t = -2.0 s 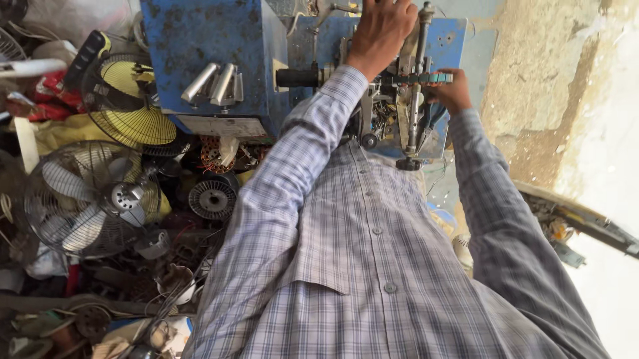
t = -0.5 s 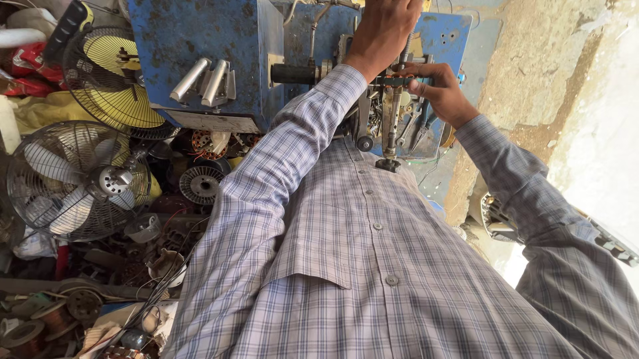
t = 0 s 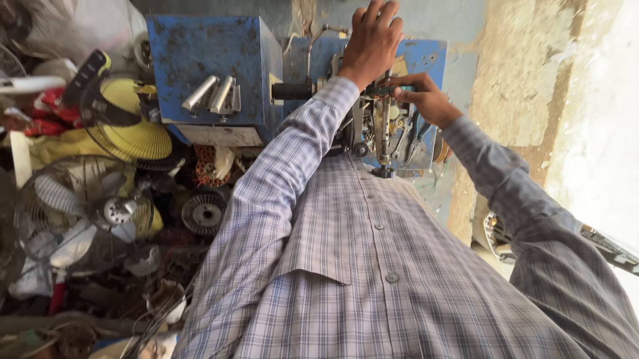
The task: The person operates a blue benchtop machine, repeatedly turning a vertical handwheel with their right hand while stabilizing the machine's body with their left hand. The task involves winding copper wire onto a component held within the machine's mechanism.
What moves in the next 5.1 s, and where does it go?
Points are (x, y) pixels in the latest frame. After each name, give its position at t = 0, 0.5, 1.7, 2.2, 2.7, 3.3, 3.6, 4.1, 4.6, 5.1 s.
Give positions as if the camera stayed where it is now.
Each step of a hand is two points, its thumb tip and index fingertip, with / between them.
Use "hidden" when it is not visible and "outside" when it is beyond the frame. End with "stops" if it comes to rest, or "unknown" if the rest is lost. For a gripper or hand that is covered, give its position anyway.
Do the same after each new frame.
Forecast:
teal stator with copper windings: (391, 91) (403, 82) (388, 92) (386, 93) (385, 95) (378, 91) stops
metal guide bar with black knobs: (358, 102) (351, 85) stops
bent metal winding flyer arm: (312, 84) (312, 84) (312, 84) (312, 84) (312, 98) (299, 95) stops
left hand: (400, 38)/(392, 30) (248, 75)/(221, 47) (150, 106)/(157, 102) (156, 155)/(153, 164) (281, 155)/(307, 148) (291, 153)/(296, 154) (299, 146)/(301, 152) (292, 153)/(295, 161) (289, 153)/(288, 158) (286, 151)/(284, 158)
right hand: (392, 93)/(385, 88) (432, 42)/(404, 56) (399, 49)/(383, 62) (378, 73)/(385, 55) stops

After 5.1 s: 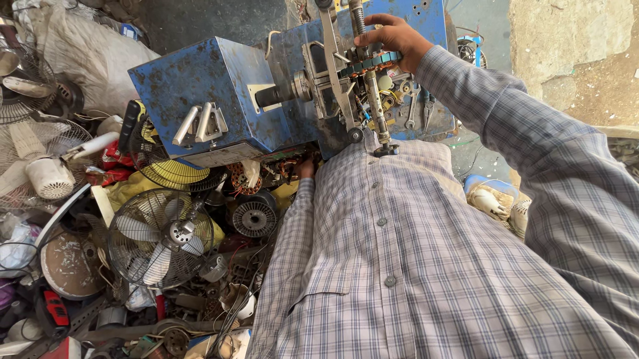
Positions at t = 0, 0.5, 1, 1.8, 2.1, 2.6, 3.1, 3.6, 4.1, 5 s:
teal stator with copper windings: (371, 64) (370, 62) (373, 61) (369, 63) (368, 60) (365, 54) (356, 53) (370, 63) stops
left hand: (305, 144)/(307, 151) (301, 145)/(304, 152) (286, 148)/(292, 154) (155, 133)/(162, 130) (156, 132)/(167, 133) (154, 124)/(162, 127) (149, 120)/(161, 116) (167, 135)/(171, 138) (156, 130)/(164, 129) (156, 129)/(164, 130)
right hand: (360, 45)/(363, 22) (361, 43)/(364, 20) (362, 43)/(365, 19) (354, 42)/(361, 19) (353, 36)/(362, 15) (348, 26)/(351, 3) (344, 30)/(348, 4) (354, 38)/(359, 16) (356, 41)/(363, 16) (357, 41)/(365, 16)

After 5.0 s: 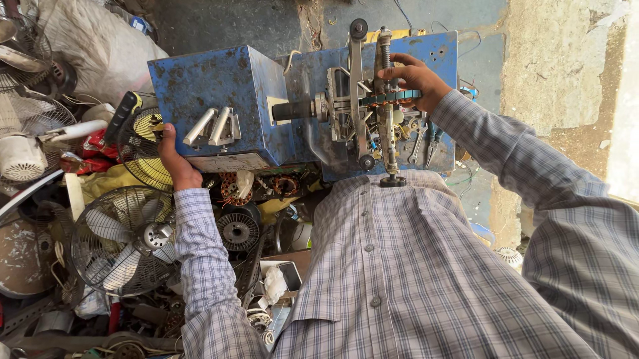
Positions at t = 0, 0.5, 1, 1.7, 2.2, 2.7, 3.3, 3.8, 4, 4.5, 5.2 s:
left hand: (167, 128)/(171, 129) (166, 129)/(171, 129) (167, 129)/(174, 129) (170, 130)/(178, 127) (170, 130)/(183, 129) (168, 130)/(184, 129) (168, 128)/(183, 127) (169, 127)/(180, 127) (175, 128)/(182, 125) (174, 129)/(188, 132) (171, 129)/(182, 127)

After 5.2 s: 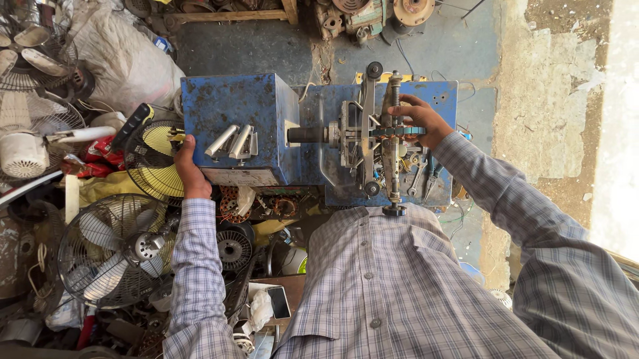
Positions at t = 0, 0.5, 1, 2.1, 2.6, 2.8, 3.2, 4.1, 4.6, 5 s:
left hand: (188, 138)/(197, 137) (188, 138)/(197, 140) (188, 139)/(199, 141) (187, 139)/(198, 140) (188, 137)/(198, 139) (188, 138)/(198, 140) (188, 142)/(195, 139) (193, 143)/(200, 148) stops

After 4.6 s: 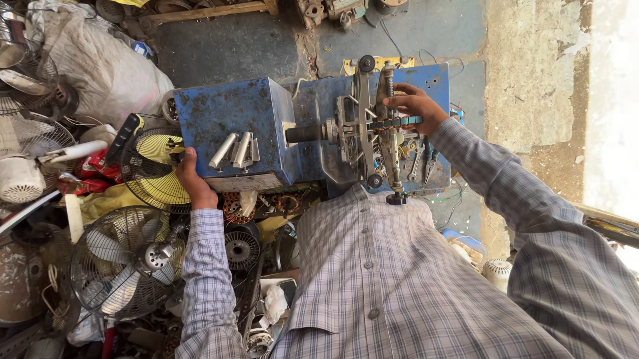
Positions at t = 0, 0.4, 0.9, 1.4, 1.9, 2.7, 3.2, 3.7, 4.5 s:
teal stator with copper windings: (395, 123) (394, 123) (394, 124) (398, 117) (404, 115) (403, 105) (404, 104) (398, 113) (410, 113)
left hand: (188, 149)/(198, 153) (189, 149)/(196, 150) (189, 149)/(198, 155) (242, 117)/(239, 113) (367, 97)/(369, 93) (401, 79)/(393, 82) (390, 82)/(388, 80) (396, 154)/(392, 153) (379, 116)/(377, 123)
right hand: (388, 102)/(393, 87) (387, 104)/(391, 90) (386, 103)/(391, 88) (383, 132)/(405, 113) (405, 128)/(428, 101) (418, 108)/(415, 94) (425, 82)/(405, 102) (415, 91)/(404, 96) (396, 144)/(400, 123)

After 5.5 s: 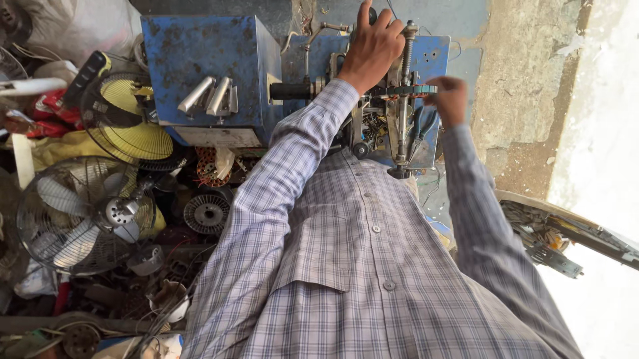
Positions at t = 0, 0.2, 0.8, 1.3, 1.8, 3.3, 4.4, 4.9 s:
teal stator with copper windings: (409, 91) (409, 89) (397, 90) (395, 93) (399, 93) (382, 90) (389, 92) (387, 93)
left hand: (392, 40)/(386, 50) (394, 36)/(389, 44) (392, 33)/(387, 36) (394, 35)/(388, 39) (396, 34)/(391, 38) (393, 33)/(389, 35) (406, 38)/(396, 38) (408, 42)/(398, 36)
right hand: (432, 81)/(430, 80) (411, 97)/(422, 86) (413, 89)/(411, 80) (417, 90)/(413, 83) (418, 92)/(417, 81) (371, 92)/(376, 89) (407, 86)/(395, 87) (399, 88)/(390, 89)

